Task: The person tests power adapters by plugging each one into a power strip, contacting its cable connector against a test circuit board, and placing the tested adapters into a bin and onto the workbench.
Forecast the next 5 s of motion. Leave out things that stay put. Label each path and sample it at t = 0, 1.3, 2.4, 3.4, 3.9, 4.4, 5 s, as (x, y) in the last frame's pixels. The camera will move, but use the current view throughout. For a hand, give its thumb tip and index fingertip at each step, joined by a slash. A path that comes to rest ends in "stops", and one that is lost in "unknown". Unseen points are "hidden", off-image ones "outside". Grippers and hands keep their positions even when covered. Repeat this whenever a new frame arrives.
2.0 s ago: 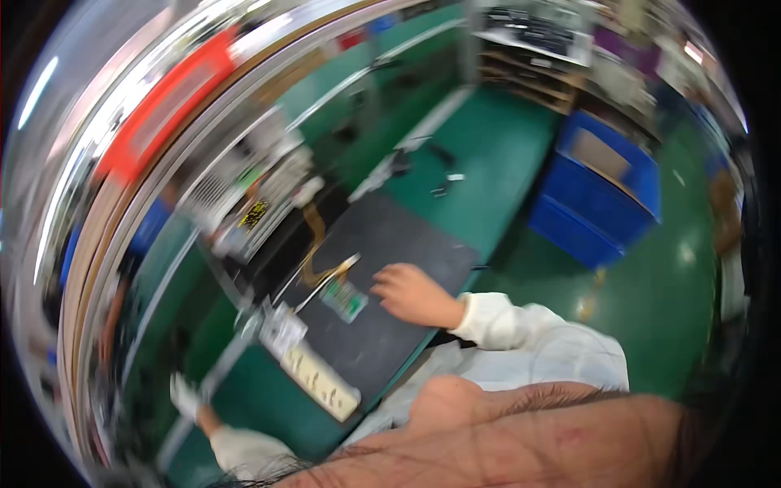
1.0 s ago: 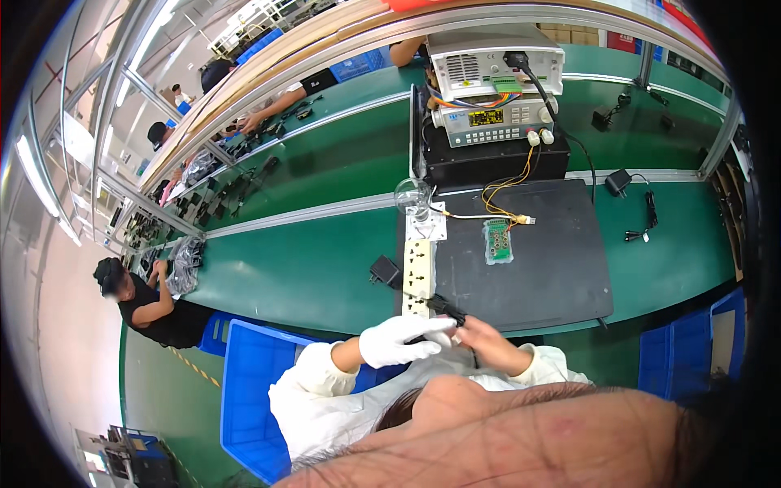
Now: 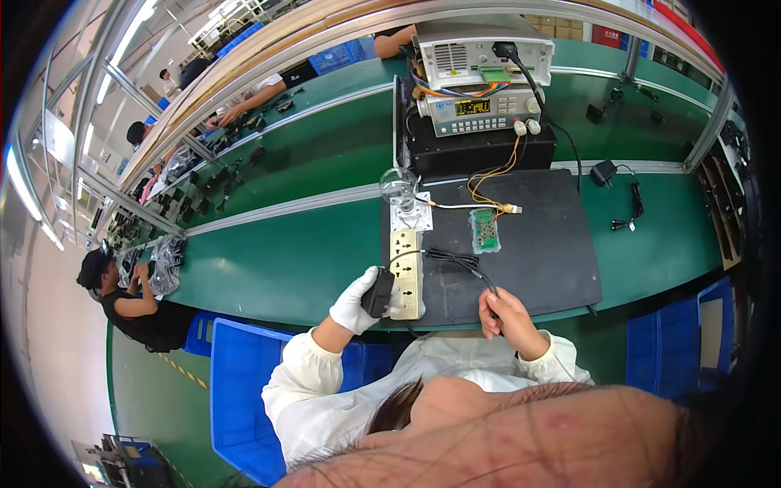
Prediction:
black power adapter with cable: (378, 293) (397, 228) (394, 237) stops
left hand: (371, 264)/(394, 275) (410, 224)/(406, 214) (404, 231)/(405, 217) (404, 232)/(405, 219) (404, 232)/(404, 218) (420, 250)/(408, 219) (417, 245)/(404, 214)
right hand: (492, 294)/(487, 309) (490, 215)/(488, 208) (486, 226)/(493, 218) (486, 225)/(494, 218) unknown

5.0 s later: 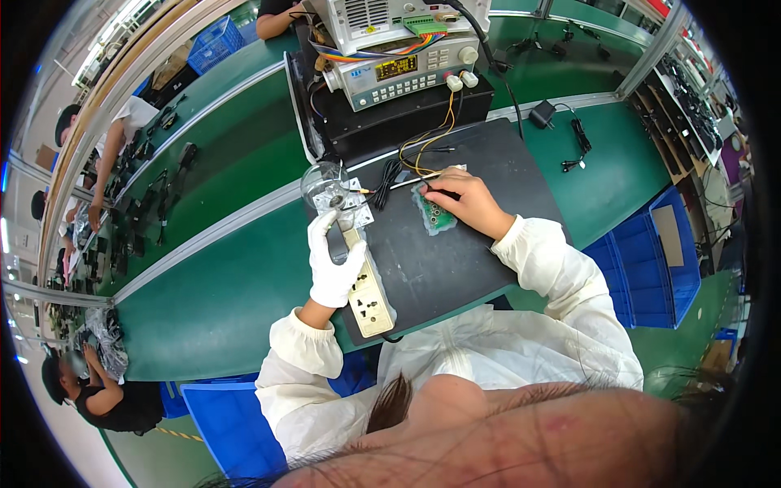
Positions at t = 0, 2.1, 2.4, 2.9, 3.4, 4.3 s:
black power adapter with cable: (337, 244) (337, 245) (338, 245) (353, 292) (407, 264) (600, 162)
right hand: (433, 197)/(430, 187) (433, 201)/(434, 191) (432, 200)/(432, 191) (419, 249)/(410, 235) (405, 278)/(393, 245) (530, 193)/(536, 176)

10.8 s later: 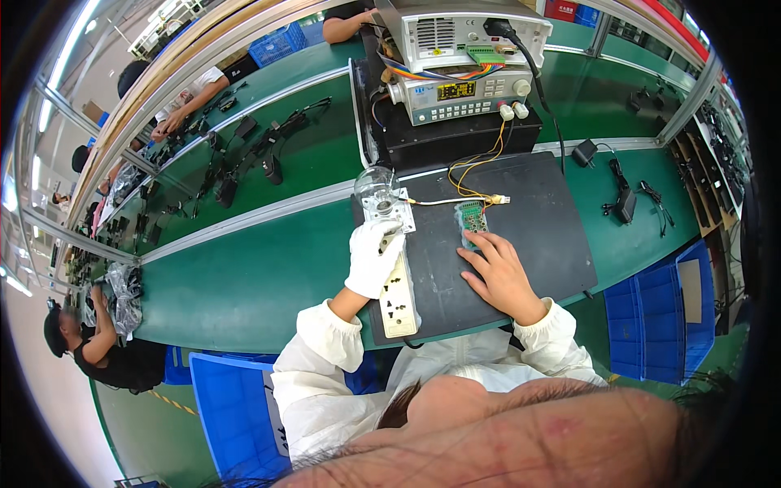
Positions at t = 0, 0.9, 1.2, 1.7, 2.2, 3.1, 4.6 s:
black power adapter with cable: (272, 170) (272, 170) (272, 170) (292, 154) (401, 336) (431, 295) (383, 228)

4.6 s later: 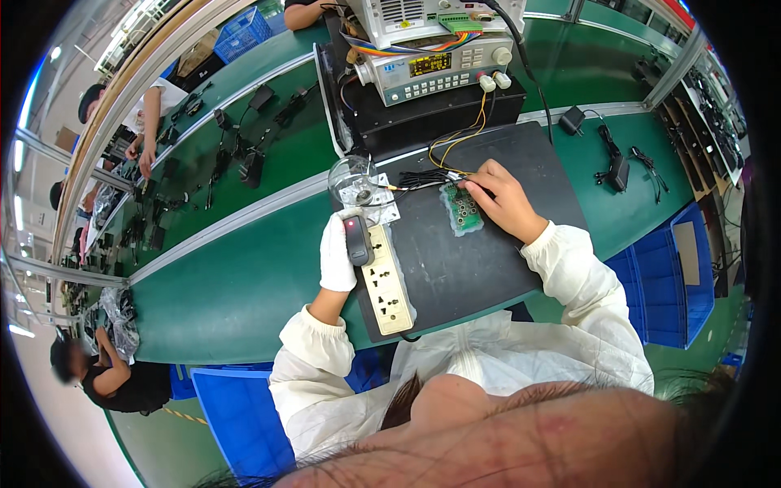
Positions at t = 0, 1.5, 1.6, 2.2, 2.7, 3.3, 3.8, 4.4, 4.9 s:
black power adapter with cable: (358, 240) (354, 235) (357, 235) (252, 395) (263, 436) (269, 368) hidden hidden hidden
black power adapter with cable: (251, 168) (251, 168) (251, 168) (251, 168) (251, 168) (251, 168) (251, 168) (251, 168) (234, 165)
left hand: (337, 219)/(360, 215) (367, 236)/(353, 207) (376, 241)/(351, 205) (281, 383)/(227, 378) (267, 436)/(254, 433) (272, 361)/(272, 370) (269, 359)/(268, 362) (179, 371)/(171, 369) (313, 148)/(323, 116)
right hand: (471, 189)/(469, 184) (464, 200)/(462, 189) (465, 198)/(462, 187) (482, 195)/(471, 191) (497, 153)/(488, 139) (496, 165)/(484, 163) (500, 171)/(490, 172) (481, 190)/(468, 190) (501, 270)/(492, 262)

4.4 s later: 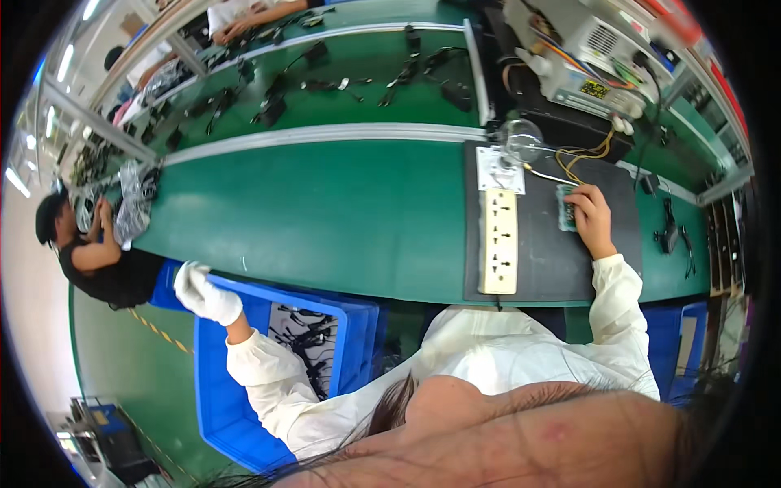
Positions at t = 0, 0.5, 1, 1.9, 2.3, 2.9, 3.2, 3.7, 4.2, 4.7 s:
black power adapter with cable: (456, 95) (420, 78) (378, 62) (514, 223) (512, 201) (496, 195) stops
left hand: (197, 268)/(187, 262) (447, 103)/(470, 81) (393, 57)/(369, 60) (477, 186)/(487, 172) (481, 169)/(476, 156) (481, 165)/(490, 176) (476, 163)/(488, 177) (481, 165)/(491, 179) (479, 165)/(490, 177) (473, 167)/(487, 176)
right hand: (582, 204)/(574, 198) (579, 275)/(578, 264) (578, 267)/(578, 257) (563, 276)/(549, 276) (565, 267)/(553, 275) (574, 196)/(572, 190) (572, 201)/(574, 194) (572, 200)/(574, 192) (566, 203)/(570, 197) (575, 200)/(574, 192)

